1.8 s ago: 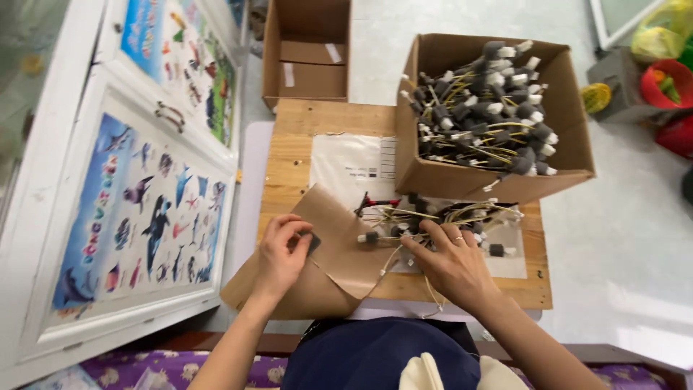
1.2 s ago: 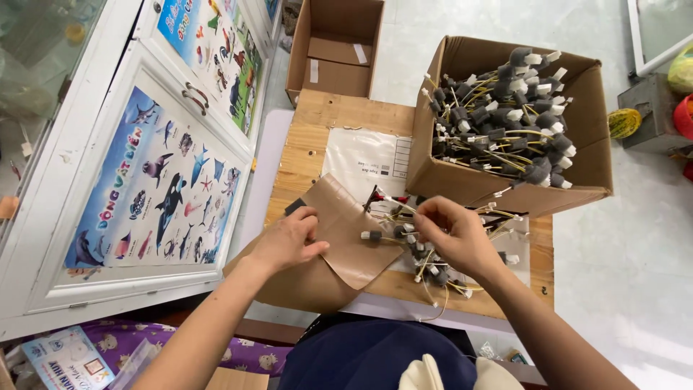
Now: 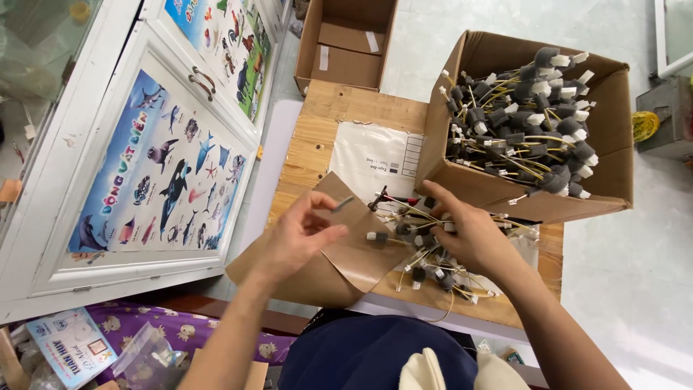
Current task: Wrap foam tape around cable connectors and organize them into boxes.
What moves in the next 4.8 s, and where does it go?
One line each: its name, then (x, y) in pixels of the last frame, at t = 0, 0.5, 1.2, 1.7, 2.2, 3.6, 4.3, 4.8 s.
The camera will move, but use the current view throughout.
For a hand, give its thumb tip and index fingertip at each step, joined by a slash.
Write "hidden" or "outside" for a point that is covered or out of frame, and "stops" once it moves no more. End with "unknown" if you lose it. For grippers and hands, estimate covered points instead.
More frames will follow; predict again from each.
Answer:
yellow cable with white connectors: hidden (471, 220) (420, 229) (419, 232) (415, 214) (409, 209) (416, 216) (492, 186)
small gray foam tape piece: (342, 204) (396, 224) (399, 232) (401, 215) (406, 211) (398, 207) hidden hidden
left hand: (344, 239)/(335, 220) (390, 235)/(387, 229) (391, 238)/(386, 211) (390, 222)/(391, 218) (396, 204)/(396, 208) (404, 214)/(398, 175) (409, 219)/(403, 162) (438, 249)/(451, 256)
right hand: (433, 232)/(422, 184) (469, 228)/(465, 208) (420, 222)/(431, 201) (417, 216)/(423, 193) (417, 215)/(414, 198) (419, 210)/(415, 209) (425, 207)/(420, 214) (504, 160)/(497, 166)

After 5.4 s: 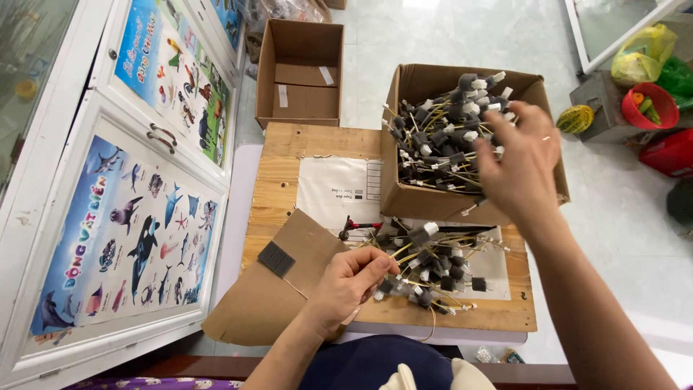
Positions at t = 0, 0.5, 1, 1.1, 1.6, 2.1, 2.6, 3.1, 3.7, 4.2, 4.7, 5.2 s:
brown backing paper: (284, 284) (284, 284) (292, 269) (293, 268) (293, 261) (261, 265) stops
yellow cable with white connectors: (403, 250) (373, 220) (368, 220) (367, 219) (371, 219) (373, 219) (371, 225) (371, 219) (365, 231) (367, 229) (367, 232) (458, 156)
small gray foam tape piece: hidden hidden hidden hidden (275, 239) (355, 231) (367, 226) (363, 209) (359, 231) (358, 226) (362, 233) (398, 206)
left hand: (387, 259)/(396, 273) (325, 220)/(328, 217) (293, 258)/(300, 242) (285, 257)/(298, 239) (286, 259)/(265, 265) (349, 245)/(346, 239) (363, 230)/(361, 232) (321, 202)/(371, 214) (359, 237)/(344, 182) (331, 217)/(339, 179) (362, 240)/(345, 189) (280, 228)/(285, 205)
right hand: (471, 143)/(480, 119) (376, 222)/(373, 214) (366, 217)/(366, 212) (369, 218)/(368, 211) (371, 225)/(365, 191) (376, 222)/(373, 210) (380, 224)/(375, 212) (386, 223)/(385, 212) (377, 235)/(373, 235) (376, 236)/(378, 236) (377, 227)/(378, 235) (460, 161)/(459, 158)

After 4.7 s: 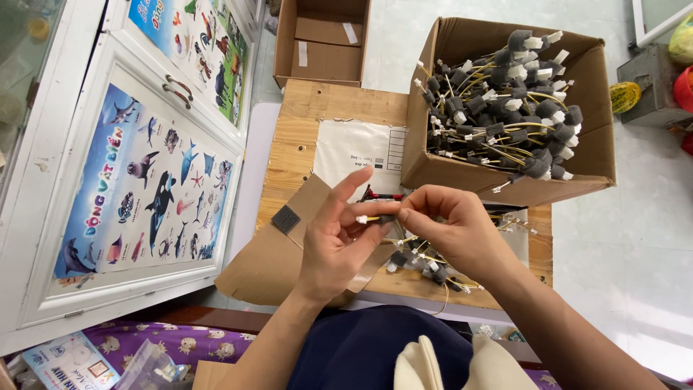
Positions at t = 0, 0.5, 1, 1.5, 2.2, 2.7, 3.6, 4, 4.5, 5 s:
brown backing paper: (281, 249) (281, 249) (313, 252) (292, 248) (292, 248) (292, 248) (292, 248) (292, 248) (292, 248) (321, 258)
yellow cable with white connectors: (394, 219) (498, 139) (502, 154) (502, 154) (502, 154) (502, 154) (502, 154) (502, 154) (502, 154) hidden
yellow cable with white connectors: hidden (394, 247) (388, 245) (394, 230) (399, 215) (400, 207) (397, 212) (398, 216) (399, 220) (520, 130)
small gray foam tape piece: (387, 219) (427, 192) (471, 164) (471, 164) (471, 164) (471, 164) (471, 164) (471, 164) (471, 164) hidden
small gray foam tape piece: hidden hidden hidden (297, 223) (377, 222) (387, 208) (393, 217) (390, 208) hidden hidden
left hand: (385, 226)/(369, 172) (298, 208)/(303, 184) (303, 237)/(290, 229) (285, 230)/(282, 230) (364, 225)/(365, 219) (380, 214)/(380, 214) (389, 216)/(395, 199) (350, 180)/(377, 172) (399, 224)/(388, 182) (295, 215)/(298, 195)
right hand: (402, 213)/(401, 221) (496, 144)/(495, 142) (395, 255)/(395, 244) (412, 244)/(402, 243) (401, 209)/(397, 187) (401, 208)/(399, 192) (408, 213)/(406, 207) (412, 227)/(406, 217) (413, 217)/(412, 227) (519, 135)/(519, 117)

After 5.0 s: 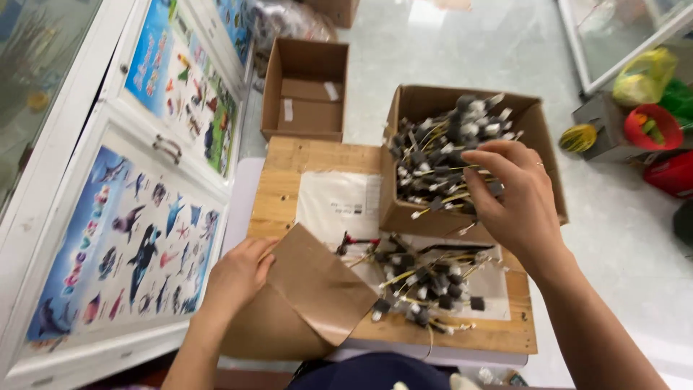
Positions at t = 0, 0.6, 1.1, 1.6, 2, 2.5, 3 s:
brown backing paper: (297, 298) (293, 290) (294, 292) (295, 293) (280, 291) stops
yellow cable with white connectors: hidden (379, 248) (371, 227) (365, 239) (370, 236) stops
small gray foam tape piece: hidden hidden hidden hidden (351, 249) (358, 244) (360, 238)
left hand: (272, 255)/(274, 235) (267, 267)/(271, 254) (263, 285)/(259, 269) (273, 305)/(248, 294) (349, 266)/(346, 258) (357, 256)/(357, 253) (349, 244)/(363, 263)
right hand: (467, 172)/(466, 157) (382, 264)/(390, 268) (370, 235)/(363, 222) (367, 244)/(359, 229) (376, 241)/(369, 222) (375, 241)/(372, 227) (377, 236)/(376, 227)

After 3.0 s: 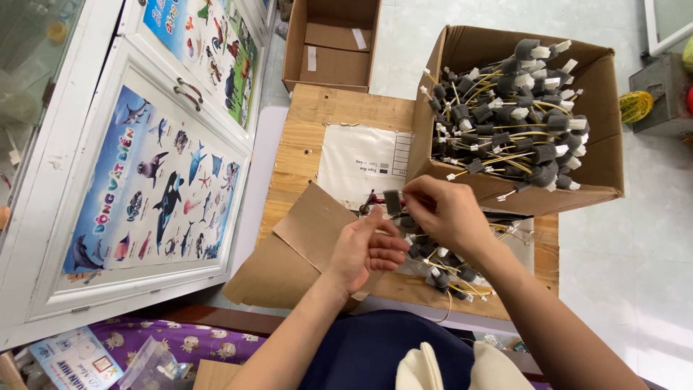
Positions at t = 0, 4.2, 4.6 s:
dark gray foam sheet: hidden (82, 377) (256, 271)
left hand: (376, 208)/(388, 230) (39, 384)/(43, 375) (161, 240)/(98, 185)
right hand: (407, 202)/(407, 193) (353, 228)/(350, 218) (320, 239)/(311, 241)

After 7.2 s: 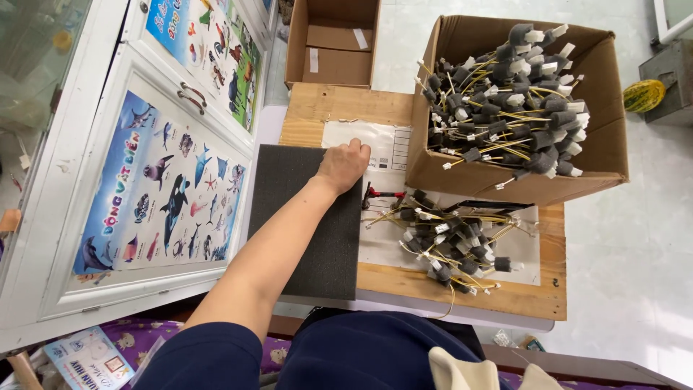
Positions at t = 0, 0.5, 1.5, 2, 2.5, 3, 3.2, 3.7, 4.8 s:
yellow cable with white connectors: hidden hidden (449, 172) (423, 185) (432, 198) (440, 215) (420, 207) (449, 201) hidden
small gray foam tape piece: hidden hidden (407, 132) (407, 134) (392, 153) (354, 148) (376, 134) (431, 179) (419, 203)
left hand: (358, 155)/(358, 155) (358, 154)/(357, 153) (409, 151)/(397, 141) (411, 156)/(390, 139) (397, 164)/(375, 153) (352, 143)/(343, 149) (373, 147)/(362, 146) (432, 206)/(416, 185) (437, 208)/(413, 186)

